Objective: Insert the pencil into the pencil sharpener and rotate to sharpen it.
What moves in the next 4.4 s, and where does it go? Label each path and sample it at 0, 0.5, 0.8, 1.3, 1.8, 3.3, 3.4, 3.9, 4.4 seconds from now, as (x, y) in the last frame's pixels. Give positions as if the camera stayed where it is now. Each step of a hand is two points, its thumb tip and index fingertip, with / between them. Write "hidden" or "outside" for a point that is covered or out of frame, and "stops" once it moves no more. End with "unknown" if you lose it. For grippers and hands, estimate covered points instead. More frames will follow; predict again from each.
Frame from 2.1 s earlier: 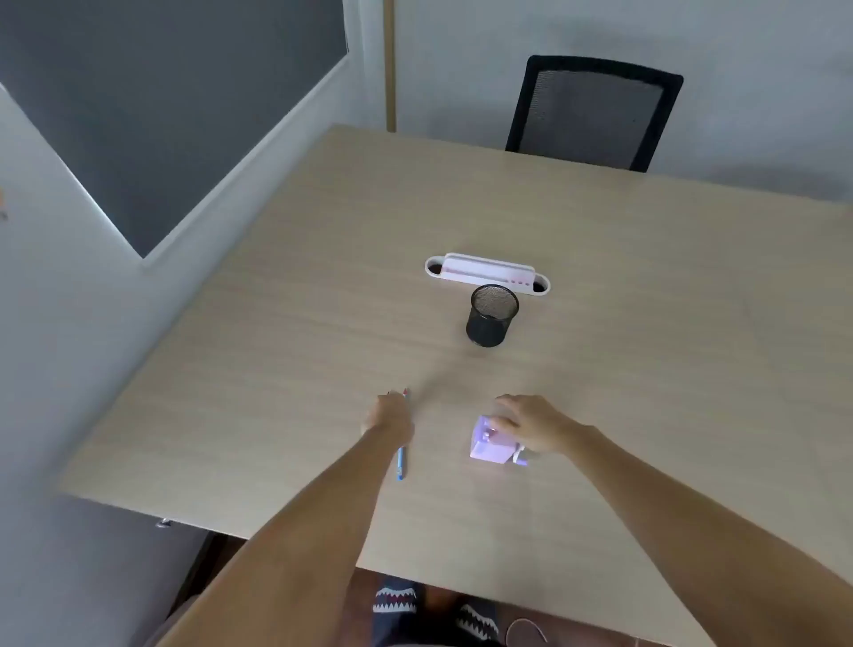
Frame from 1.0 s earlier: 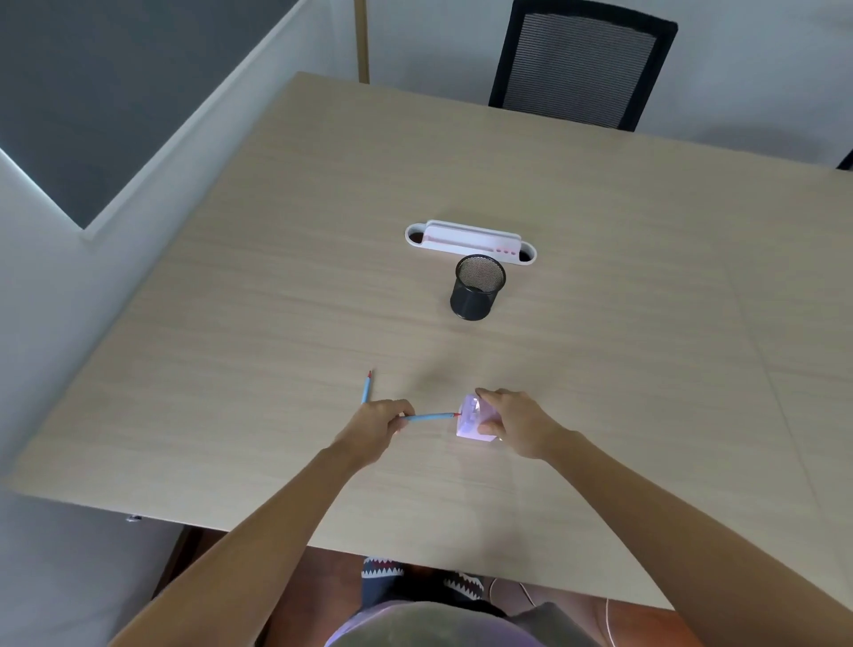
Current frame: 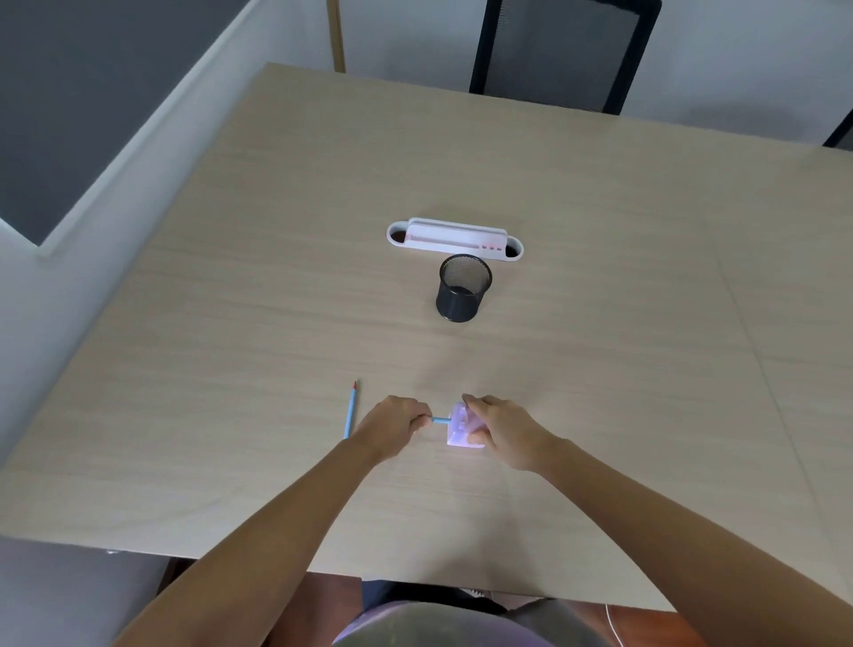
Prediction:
purple crank pencil sharpener: (465, 427) (486, 430) (488, 430) (489, 421) stops
left hand: (418, 417)/(420, 429) (471, 437)/(480, 399) (464, 463)/(471, 432) (479, 450)/(478, 430) (473, 449)/(478, 427) (469, 466)/(478, 428) (466, 464)/(478, 427) (465, 460)/(478, 426) (469, 456)/(479, 423)
right hand: (472, 431)/(465, 395) (518, 448)/(510, 449) (505, 447)/(504, 456) (516, 432)/(516, 429) (522, 421)/(516, 420) (523, 447)/(512, 444) (513, 460)/(510, 464) (515, 457)/(510, 462) (524, 443)/(517, 449)

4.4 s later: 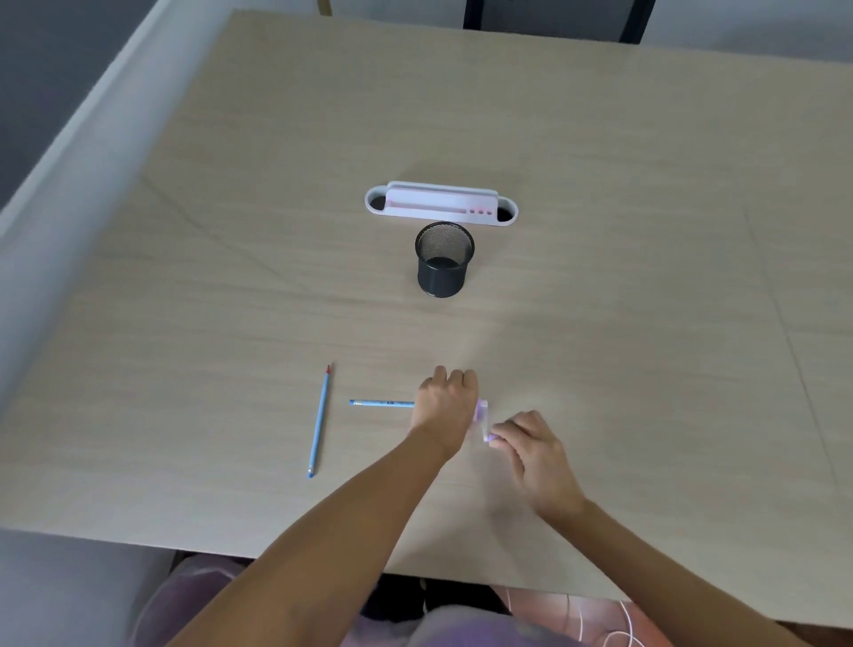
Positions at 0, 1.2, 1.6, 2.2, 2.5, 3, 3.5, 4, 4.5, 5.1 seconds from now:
left hand: (447, 446)/(456, 412) (452, 451)/(459, 415) (456, 442)/(461, 413) (452, 442)/(459, 410) (451, 452)/(460, 412) (463, 440)/(464, 412) (470, 438)/(465, 409) (459, 440)/(464, 411) (455, 445)/(464, 410) (453, 447)/(465, 411)
right hand: (500, 436)/(495, 441) (502, 413)/(490, 410) (510, 427)/(503, 431) (505, 403)/(501, 410) (494, 428)/(489, 437) (498, 393)/(493, 406) (503, 374)/(494, 376) (508, 411)/(505, 416) (510, 424)/(504, 432) (510, 435)/(502, 444)

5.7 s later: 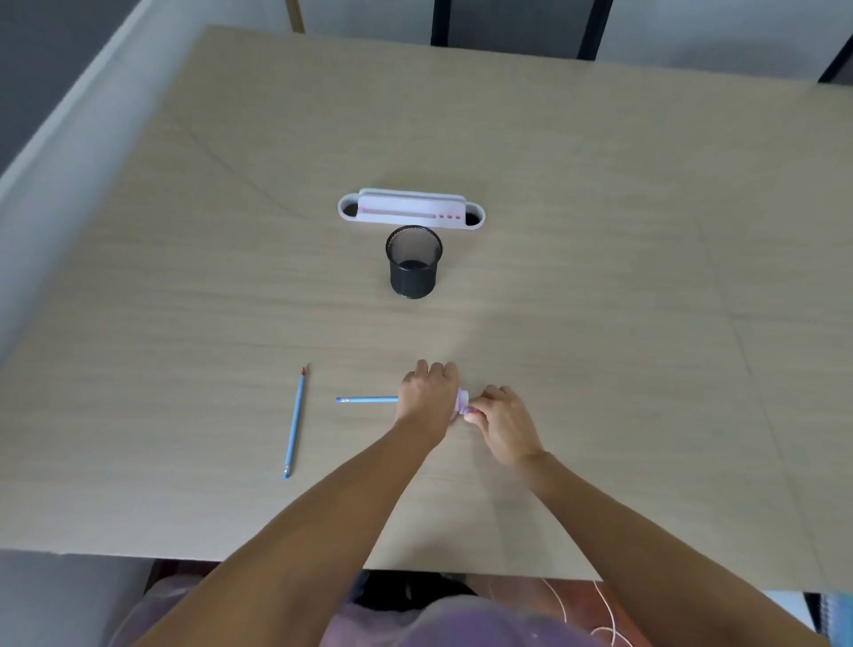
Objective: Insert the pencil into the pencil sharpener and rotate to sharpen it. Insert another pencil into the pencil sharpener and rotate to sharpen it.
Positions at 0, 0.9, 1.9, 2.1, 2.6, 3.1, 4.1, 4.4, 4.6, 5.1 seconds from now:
blue pencil: (381, 399) (392, 395) (306, 377) (268, 388) (279, 381) (278, 396) stops
blue pencil: (296, 422) (296, 422) (296, 422) (296, 422) (296, 422) (326, 411) (381, 398) (390, 396) (395, 396) (380, 395)
purple crank pencil sharpener: (454, 402) (436, 397) (435, 398) (431, 398) (432, 398) (432, 398) (431, 398) (432, 399) (434, 400) (451, 396)
left hand: (442, 427)/(442, 397) (407, 397)/(406, 404) (300, 386)/(311, 397) (268, 399)/(281, 403) (281, 388)/(282, 382) (320, 412)/(310, 411) (383, 393)/(387, 397) (393, 393)/(397, 399) (393, 397)/(400, 390) (433, 411)/(432, 370)
right hand: (469, 413)/(469, 414) (447, 410)/(439, 381) (452, 405)/(439, 372) (450, 405)/(440, 370) (446, 406)/(439, 371) (448, 407)/(439, 373) (450, 408)/(438, 377) (450, 409)/(438, 379) (448, 415)/(439, 371) (479, 420)/(469, 414)

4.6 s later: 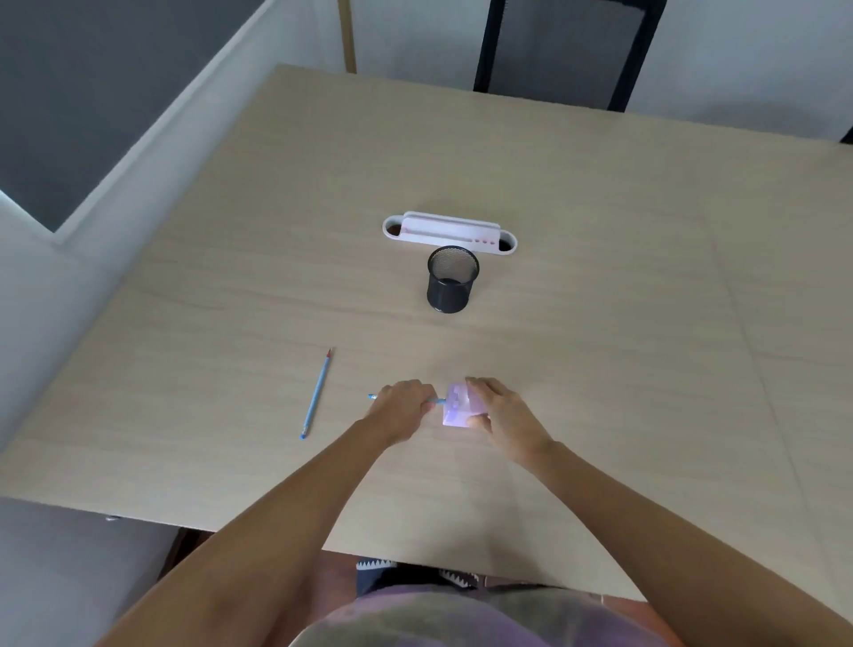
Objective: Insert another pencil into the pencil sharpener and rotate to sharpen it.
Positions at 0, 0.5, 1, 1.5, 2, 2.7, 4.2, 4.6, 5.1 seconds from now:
purple crank pencil sharpener: (462, 406) (478, 404) (482, 404) stops
left hand: (424, 399)/(430, 394) (460, 417)/(462, 379) (464, 437)/(463, 410) (459, 437)/(464, 407) (463, 413)/(467, 390) (457, 415)/(468, 392) (463, 428)/(469, 403) (469, 418)/(472, 403) (463, 413)/(471, 391)
right hand: (475, 421)/(469, 379) (503, 429)/(493, 423) (503, 433)/(503, 441) (510, 399)/(510, 402) (517, 410)/(510, 409) (517, 405)/(511, 401) (508, 388)/(507, 390) (518, 406)/(515, 416) (503, 428)/(504, 440)

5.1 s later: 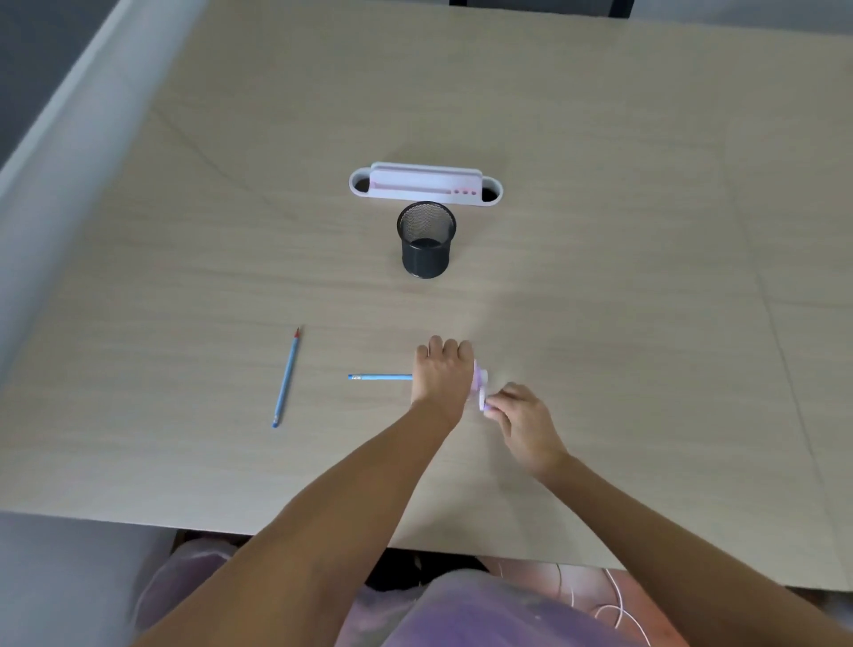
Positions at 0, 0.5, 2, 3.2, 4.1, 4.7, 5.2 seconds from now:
left hand: (446, 391)/(453, 367) (450, 400)/(454, 373) (450, 397)/(457, 374) (455, 376)/(460, 356) (455, 388)/(460, 362) (460, 373)/(464, 351) (458, 380)/(462, 356)
right hand: (488, 406)/(491, 418) (504, 382)/(493, 384) (499, 345)/(497, 346) (501, 390)/(497, 398) (498, 336)/(495, 343) (507, 368)/(502, 378) (506, 391)/(499, 403)

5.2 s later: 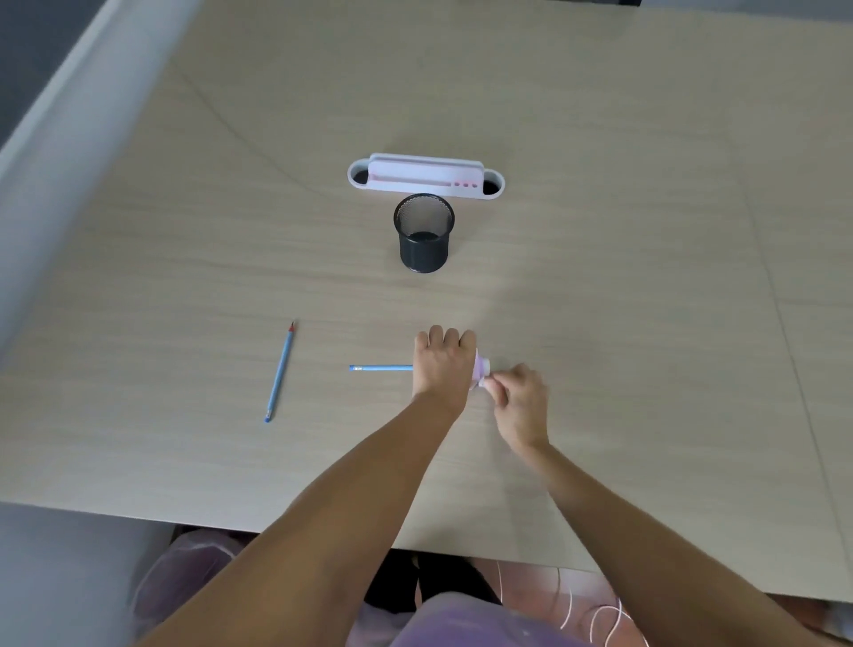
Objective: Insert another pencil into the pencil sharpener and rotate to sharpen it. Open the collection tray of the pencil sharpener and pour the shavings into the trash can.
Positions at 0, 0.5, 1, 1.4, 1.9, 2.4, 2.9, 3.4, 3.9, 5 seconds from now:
blue pencil: (396, 368) (396, 368) (396, 368) (368, 363) (386, 369) (345, 365) (297, 359) stops
purple crank pencil sharpener: (472, 368) (473, 365) (473, 369) (455, 370) (453, 371) (446, 373) (444, 370) (442, 372) (451, 369) (459, 381)
translucent shavings tray: hidden hidden hidden hidden hidden hidden hidden hidden (432, 370) (252, 450)
left hand: (453, 377)/(458, 353) (458, 389)/(459, 370) (456, 392)/(456, 363) (416, 376)/(431, 341) (426, 362)/(416, 375) (380, 367)/(365, 369) (294, 373)/(305, 371) (338, 359)/(331, 362) (443, 395)/(438, 365) (272, 477)/(241, 451)
right hand: (503, 389)/(495, 402) (503, 329)/(499, 347) (499, 391)/(492, 407) (469, 393)/(469, 339) (471, 384)/(467, 357) (467, 383)/(460, 353) (468, 381)/(461, 348) (465, 381)/(457, 347) (465, 383)/(465, 351) (369, 401)/(360, 346)

